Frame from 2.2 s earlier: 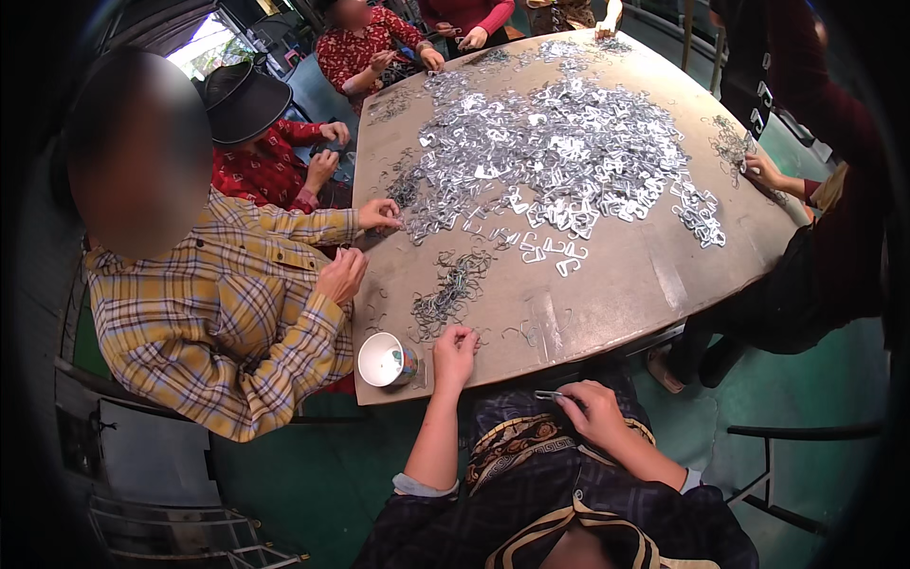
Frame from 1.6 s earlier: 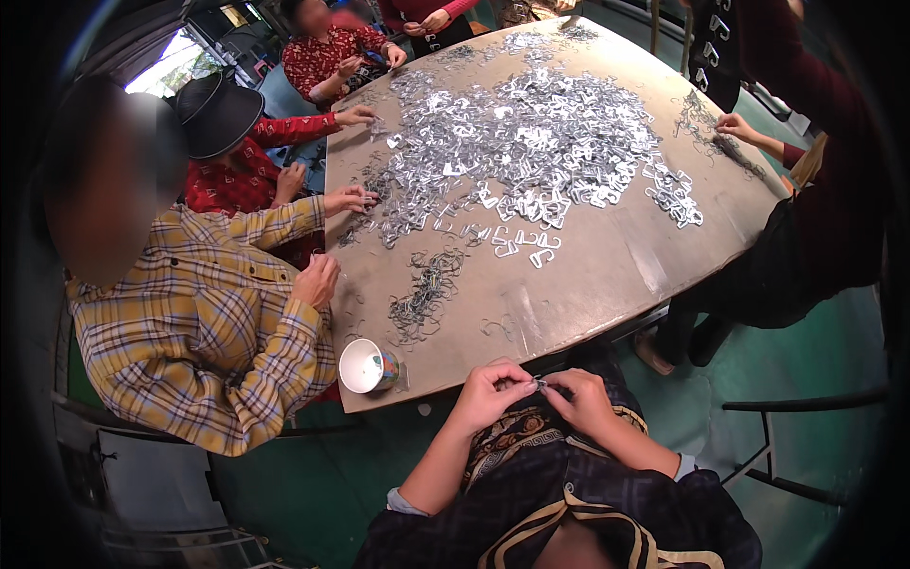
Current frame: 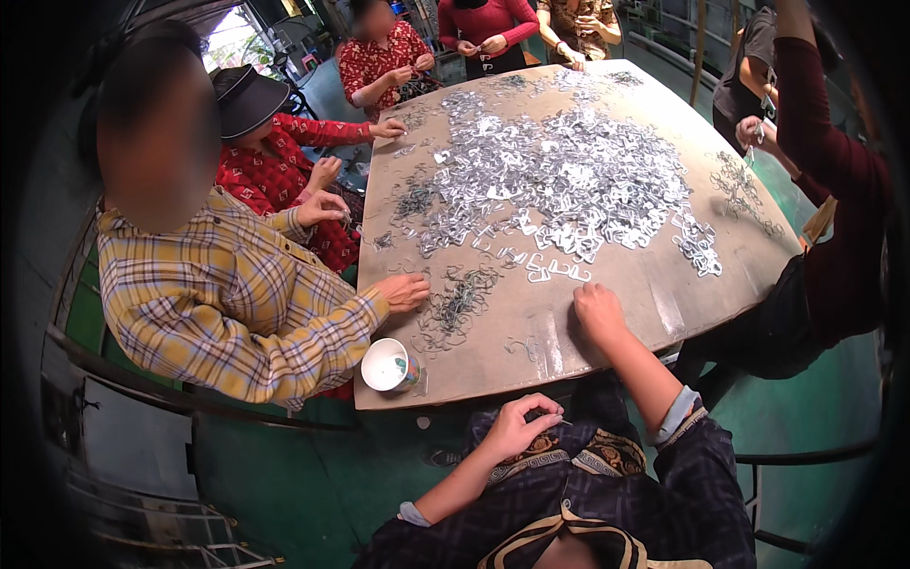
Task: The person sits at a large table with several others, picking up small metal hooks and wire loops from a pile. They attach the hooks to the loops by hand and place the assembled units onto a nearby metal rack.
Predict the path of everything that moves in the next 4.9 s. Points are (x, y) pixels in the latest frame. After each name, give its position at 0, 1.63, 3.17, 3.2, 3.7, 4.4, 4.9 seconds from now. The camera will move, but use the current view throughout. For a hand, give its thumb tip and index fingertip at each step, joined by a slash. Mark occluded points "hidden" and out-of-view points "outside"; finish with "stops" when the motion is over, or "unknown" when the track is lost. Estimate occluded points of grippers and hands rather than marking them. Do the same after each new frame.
chain of metal hooks and wire loops: (562, 420) (560, 406) (553, 402) (552, 403) (554, 396) (548, 405) (550, 411)
handful of silver metal hooks: hidden hidden hidden hidden (544, 258) (553, 281) (549, 280)
left hand: (555, 419)/(555, 413) (500, 293)/(497, 275) (495, 275)/(486, 266) (494, 270)/(483, 259) (559, 263)/(547, 238) (575, 297)/(573, 270) (488, 302)/(484, 289)
right hand: (583, 305)/(583, 302) (577, 410)/(577, 403) (567, 409)/(567, 402) (566, 409)/(566, 402) (568, 404)/(568, 396) (560, 412)/(560, 402) (563, 415)/(562, 407)

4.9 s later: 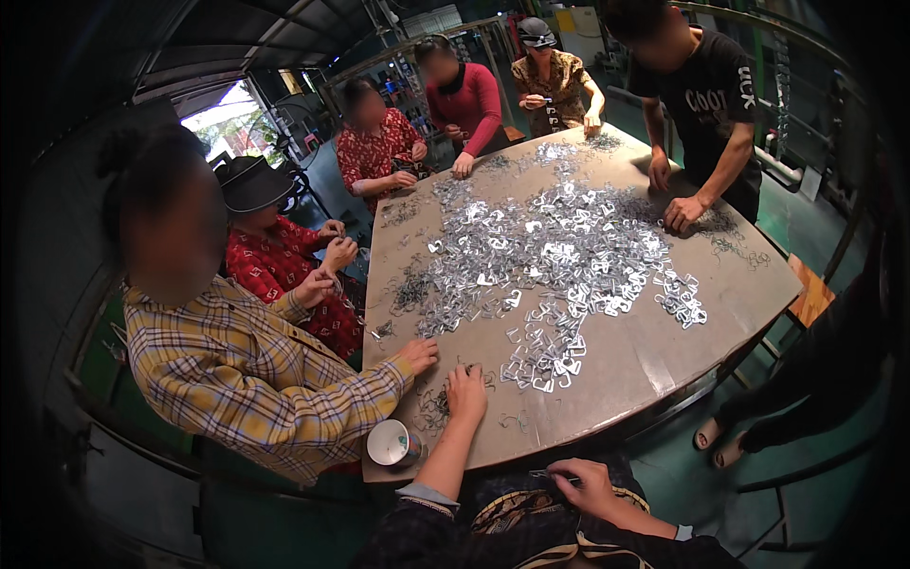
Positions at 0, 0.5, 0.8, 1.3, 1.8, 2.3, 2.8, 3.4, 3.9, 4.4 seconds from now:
chain of metal hooks and wire loops: (540, 474) (544, 479) (541, 476) (541, 472) (553, 457) (553, 445) (550, 434) (559, 434) (555, 445) (554, 444)
flat silver metal hook: hidden hidden hidden hidden hidden hidden (571, 351) (565, 371) (573, 374) (546, 415)
thin wire loop: hidden hidden hidden (478, 384) (547, 454) hidden hidden hidden hidden hidden
left hand: (482, 380)/(478, 369) (452, 381)/(455, 376) (458, 392)/(459, 388) (479, 392)/(477, 391) (544, 465)/(542, 457) (547, 449)/(542, 446) (542, 434)/(535, 432) (552, 435)/(546, 432) (552, 449)/(545, 447) (552, 450)/(545, 448)
right hand: (554, 477)/(552, 469) (559, 480)/(555, 470) (559, 478)/(554, 470) (557, 475)/(554, 463) (561, 462)/(563, 444) (571, 436)/(574, 419) (573, 357)/(572, 346) (579, 368)/(577, 361) (585, 376)/(586, 369) (559, 417)/(560, 408)

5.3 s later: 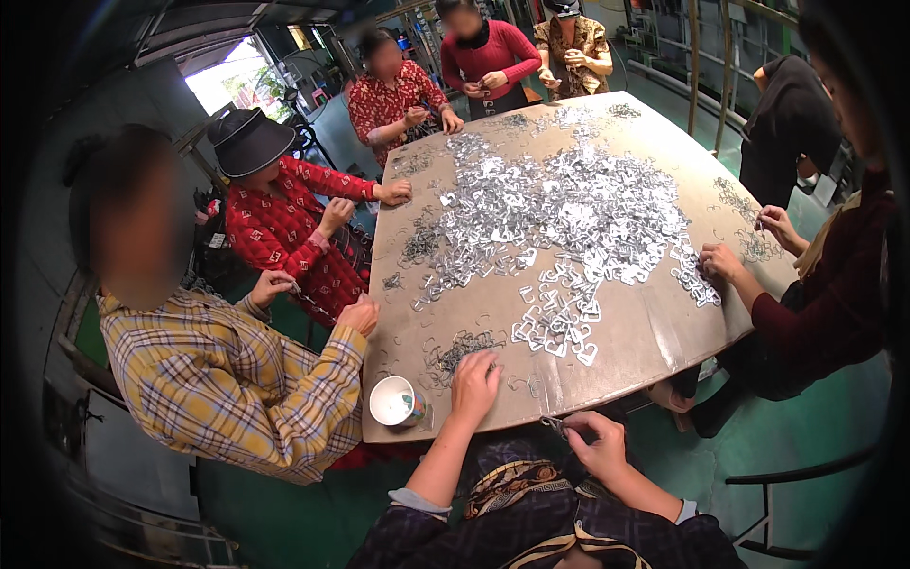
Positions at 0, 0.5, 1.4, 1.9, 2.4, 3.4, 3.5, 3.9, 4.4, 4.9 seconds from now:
flat silver metal hook: (586, 354) (586, 354) (586, 354) (586, 354) (585, 348) (560, 413) (561, 416) hidden hidden hidden
thin wire loop: hidden (493, 352) (550, 413) hidden hidden hidden hidden hidden hidden hidden
left hand: (501, 371)/(497, 359) (490, 355)/(489, 349) (548, 422)/(545, 417) (548, 418)/(545, 416) (536, 423)/(537, 419) (557, 432)/(554, 428) (558, 432)/(555, 428) (545, 424)/(544, 417) (500, 362)/(498, 353) (498, 366)/(496, 367)
right hand: (567, 431)/(568, 422) (567, 432)/(567, 423) (569, 422)/(572, 407) (574, 406)/(581, 386) (577, 357)/(586, 345) (567, 422)/(568, 389) (565, 425)/(566, 393) (565, 432)/(561, 404) stops

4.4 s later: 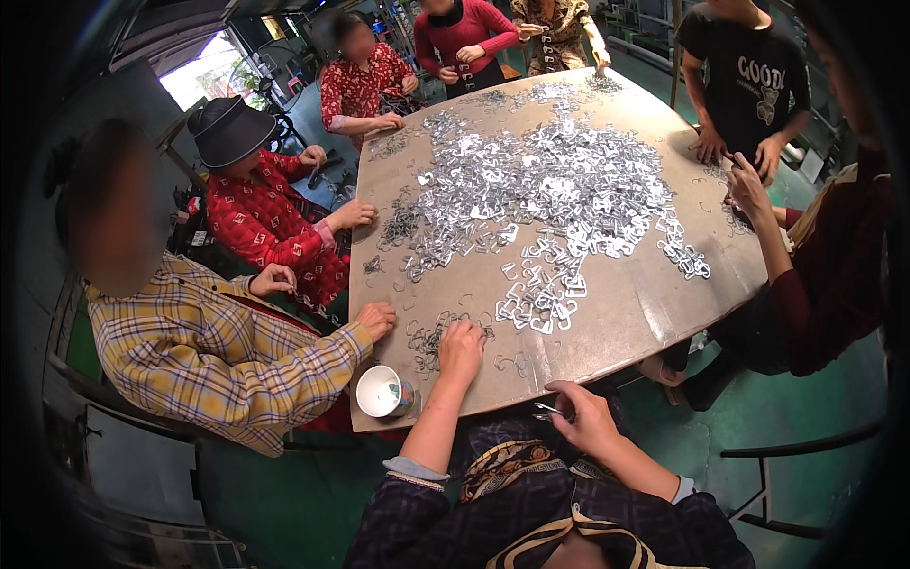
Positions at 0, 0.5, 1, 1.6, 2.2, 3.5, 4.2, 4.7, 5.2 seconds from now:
flat silver metal hook: hidden hidden hidden hidden (568, 308) (554, 392) hidden hidden hidden
thin wire loop: hidden (481, 351) (545, 400) hidden hidden hidden hidden hidden hidden
left hand: (483, 341)/(480, 332) (480, 345)/(479, 346) (541, 409)/(538, 403) (534, 399)/(531, 398) (532, 409)/(529, 407) (547, 414)/(545, 409) (491, 351)/(484, 351) (493, 347)/(490, 346) (511, 342)/(508, 342)
right hand: (553, 416)/(550, 388) (550, 416)/(550, 387) (548, 417)/(544, 378) (561, 395)/(558, 355) (560, 318)/(571, 304) (562, 405)/(558, 365) (563, 413)/(557, 378) (566, 415)/(565, 385) (564, 409)/(564, 382)

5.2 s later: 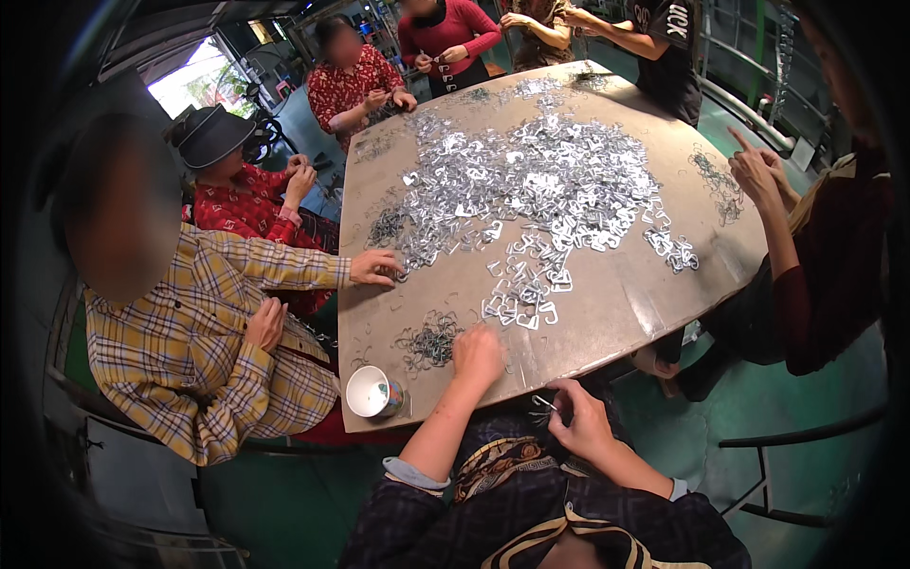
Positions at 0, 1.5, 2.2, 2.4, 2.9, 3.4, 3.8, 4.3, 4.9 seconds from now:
chain of metal hooks and wire loops: (543, 408) (533, 421) (537, 422) (541, 420) (535, 425) (527, 422) (535, 428) (536, 412) (541, 400)
flat silver metal hook: (547, 313) (547, 313) (547, 313) (547, 313) (547, 313) (557, 327) (561, 344) (566, 324) (527, 380)
thin wire loop: hidden hidden (517, 400) (534, 418) hidden hidden hidden hidden hidden
left hand: (498, 345)/(495, 345) (466, 348)/(466, 349) (519, 406)/(513, 402) (532, 424)/(523, 419) (531, 422)/(524, 419) (522, 422)/(517, 420) (530, 422)/(524, 419) (536, 413)/(528, 410) (539, 407)/(534, 402)
right hand: (554, 414)/(552, 386) (546, 427)/(551, 421) (550, 429)/(554, 423) (549, 429)/(554, 422) (564, 380)/(566, 368) (554, 323)/(563, 316) (565, 352)/(569, 339) (574, 329)/(570, 318) (546, 390)/(538, 372)

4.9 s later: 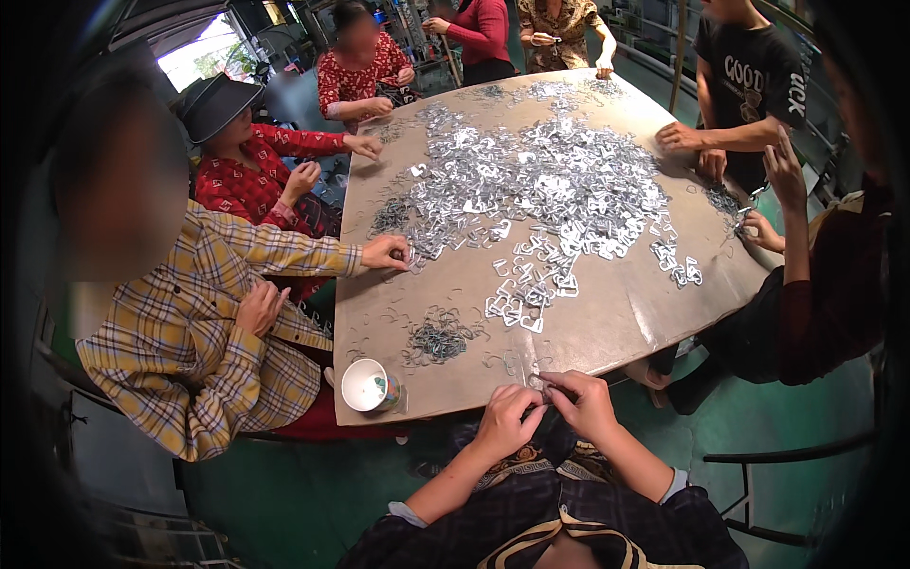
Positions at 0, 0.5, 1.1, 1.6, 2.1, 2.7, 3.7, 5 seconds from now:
chain of metal hooks and wire loops: (545, 401) (542, 395) (541, 394) (541, 409) (548, 404) (541, 413) (536, 423) (536, 403)
flat silver metal hook: hidden hidden hidden hidden hidden hidden (549, 297) (531, 391)
thin wire loop: hidden hidden hidden hidden (498, 364) (537, 405) hidden hidden
left hand: (543, 408)/(538, 403) (540, 412)/(535, 404) (478, 329)/(472, 327) (472, 331)/(470, 328) (489, 368)/(486, 365) (536, 413)/(533, 408) (532, 418)/(530, 415) (526, 403)/(525, 397)
right hand: (551, 392)/(545, 373) (548, 397)/(548, 376) (552, 397)/(554, 379) (551, 410)/(552, 393) (554, 411)/(559, 389) (546, 418)/(549, 394) (548, 305)/(546, 298) (546, 398)/(542, 385)

